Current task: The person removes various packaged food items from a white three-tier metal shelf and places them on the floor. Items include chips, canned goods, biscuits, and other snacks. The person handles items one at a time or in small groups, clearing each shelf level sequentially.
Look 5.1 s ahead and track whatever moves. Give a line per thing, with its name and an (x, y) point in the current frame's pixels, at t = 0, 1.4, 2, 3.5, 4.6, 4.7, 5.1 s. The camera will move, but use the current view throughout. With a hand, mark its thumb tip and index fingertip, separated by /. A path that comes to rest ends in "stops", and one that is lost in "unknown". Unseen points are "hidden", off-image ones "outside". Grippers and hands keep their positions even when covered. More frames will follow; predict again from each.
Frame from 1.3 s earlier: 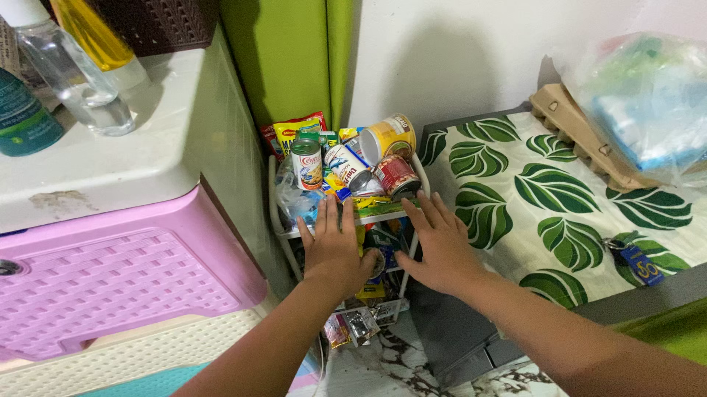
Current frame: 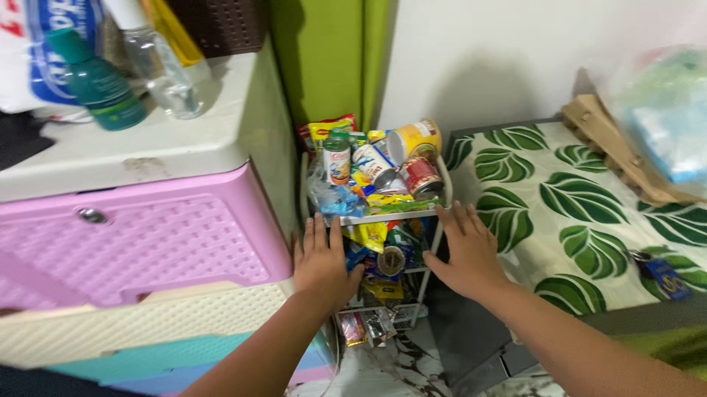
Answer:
left hand: (362, 267)/(332, 215) (363, 279)/(330, 233) (356, 274)/(330, 236) (360, 337)/(330, 314) (343, 320)/(325, 293) (343, 318)/(326, 291) (366, 309)/(342, 288)
right hand: (428, 255)/(439, 203) (427, 252)/(448, 206) (425, 253)/(449, 217) (420, 328)/(427, 305) (412, 303)/(416, 282) (410, 301)/(414, 280) (378, 287)/(395, 261)

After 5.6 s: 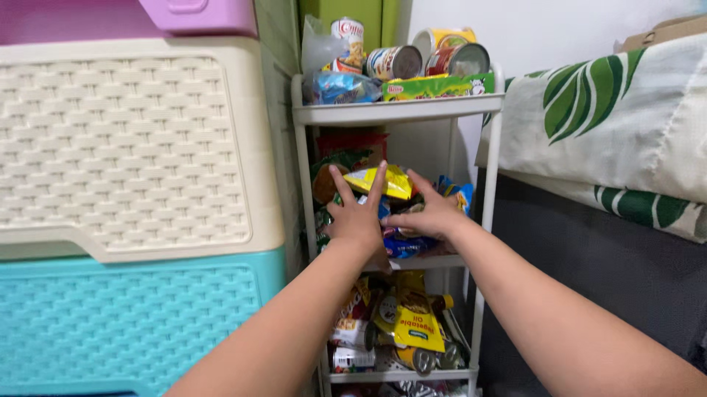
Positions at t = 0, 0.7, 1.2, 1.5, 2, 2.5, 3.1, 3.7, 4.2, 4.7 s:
bunch of noodle and snack packets: (389, 210) (392, 203) (405, 200) (400, 198) (419, 179) (434, 213) (535, 327) outside outside outside
left hand: (390, 269)/(381, 163) (376, 253)/(374, 176) (363, 260)/(385, 173) (365, 257)/(375, 197) (383, 227)/(397, 166) (398, 289)/(384, 202) outside/(461, 302) outside outside outside
right hand: (384, 224)/(409, 166) (412, 213)/(416, 197) (430, 226)/(446, 214) (420, 225)/(434, 211) (446, 217)/(462, 207) (475, 268)/(486, 250) outside/(587, 371) outside outside outside

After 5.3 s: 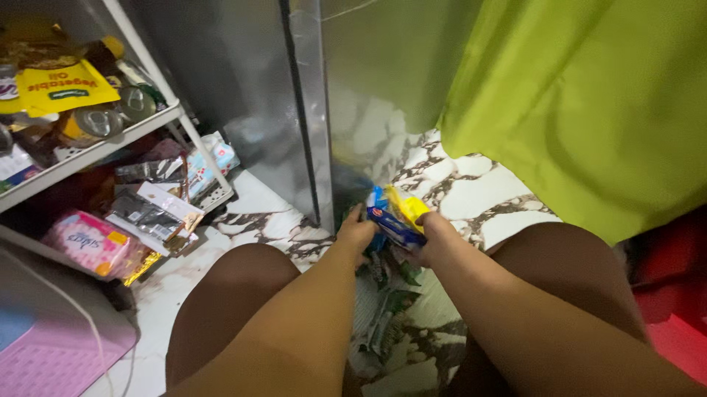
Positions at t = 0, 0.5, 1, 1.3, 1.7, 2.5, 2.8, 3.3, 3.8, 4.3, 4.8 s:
bunch of noodle and snack packets: (393, 226) (366, 223) hidden hidden hidden hidden hidden hidden hidden hidden hidden
left hand: (379, 229)/(359, 205) (345, 183)/(326, 159) (106, 115)/(98, 96) outside outside outside outside outside outside outside outside
right hand: (421, 222)/(416, 230) (377, 194)/(372, 179) (111, 115)/(97, 113) outside outside outside outside outside outside outside outside

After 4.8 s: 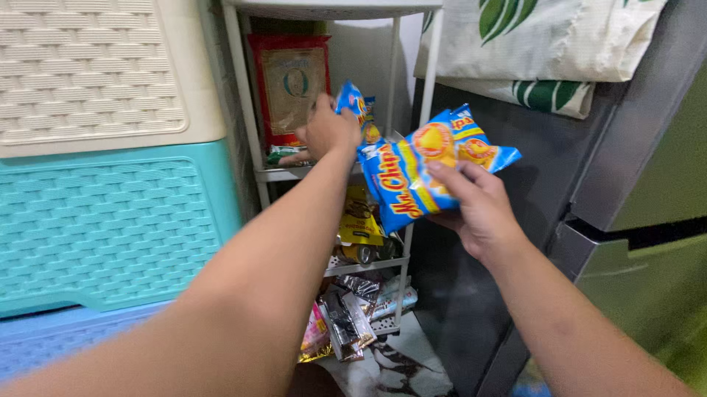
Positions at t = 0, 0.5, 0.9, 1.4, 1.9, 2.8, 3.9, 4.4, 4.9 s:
pair of blue Mr. Chips bags: (431, 165) (586, 324) outside outside (503, 362) stops
blue Mr. Chips bag: (353, 110) (480, 269) (522, 366) (547, 384) stops
green pancit canton packet: (287, 154) (287, 154) (287, 154) (287, 154) (287, 154) (301, 163) (383, 171) outside outside
blue Mr. Chips bag: (369, 116) (369, 116) (369, 116) (369, 116) (369, 116) (362, 130) (469, 136) outside outside
left hand: (345, 113)/(336, 106) (455, 274)/(442, 275) (502, 394)/(485, 389) outside (449, 231)/(451, 239) (358, 166)/(344, 154) (368, 132)/(388, 137) (533, 365)/(540, 381) outside
right hand: (435, 165)/(431, 166) (612, 326)/(587, 314) outside outside (468, 242)/(459, 245) (360, 150)/(383, 132) (467, 148)/(475, 121) outside outside

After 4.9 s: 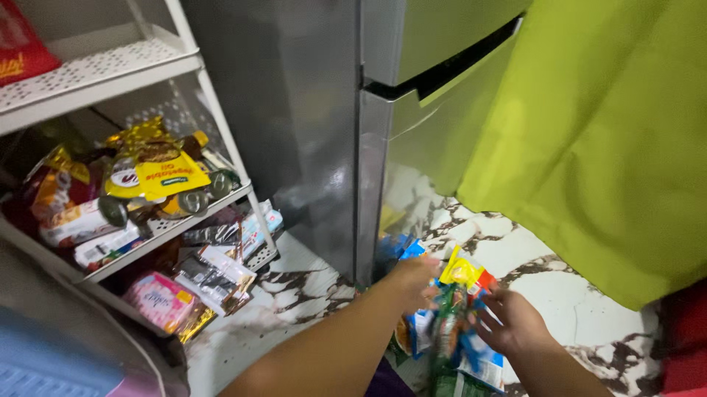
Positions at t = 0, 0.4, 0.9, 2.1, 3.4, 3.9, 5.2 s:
red Super Q noodle pack: (20, 44) (20, 44) (20, 44) outside (480, 335) (467, 263) (467, 263)
yellow vegetable oil pouch: (169, 172) (169, 172) (169, 172) (169, 172) (169, 172) (169, 172) (123, 140)
yellow and silver pouch: (124, 181) (124, 181) (124, 181) (124, 181) (124, 181) (124, 181) (122, 160)
left hand: (440, 267)/(442, 266) (359, 205)/(362, 197) outside outside (447, 362)/(443, 348) (373, 296)/(368, 282) (98, 158)/(80, 173)
right hand: (494, 294)/(490, 291) (389, 210)/(384, 203) outside outside (512, 353)/(497, 361) (378, 300)/(364, 299) (94, 148)/(126, 134)

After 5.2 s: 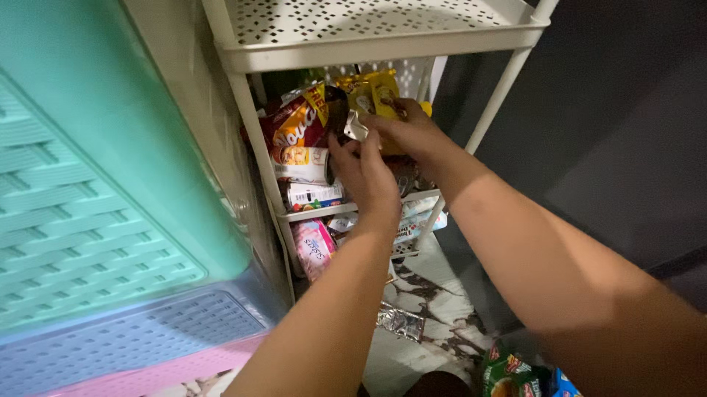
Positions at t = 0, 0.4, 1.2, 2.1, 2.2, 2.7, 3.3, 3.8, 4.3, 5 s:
yellow vegetable oil pouch: (383, 110) (389, 114) (607, 371) outside outside outside outside outside outside hidden
yellow and silver pouch: (356, 119) (359, 111) (339, 334) (339, 334) (339, 334) (339, 334) (390, 326) outside outside hidden
left hand: (373, 137)/(338, 135) (386, 139)/(389, 143) outside (487, 343)/(485, 344) (438, 329)/(428, 336) (365, 301)/(373, 316) (383, 311)/(392, 328) outside outside (367, 182)/(330, 171)
right hand: (370, 121)/(393, 107) (386, 144)/(391, 113) outside (466, 361)/(449, 356) (432, 346)/(420, 345) (382, 315)/(376, 318) (391, 324)/(387, 331) outside outside (380, 181)/(382, 158)

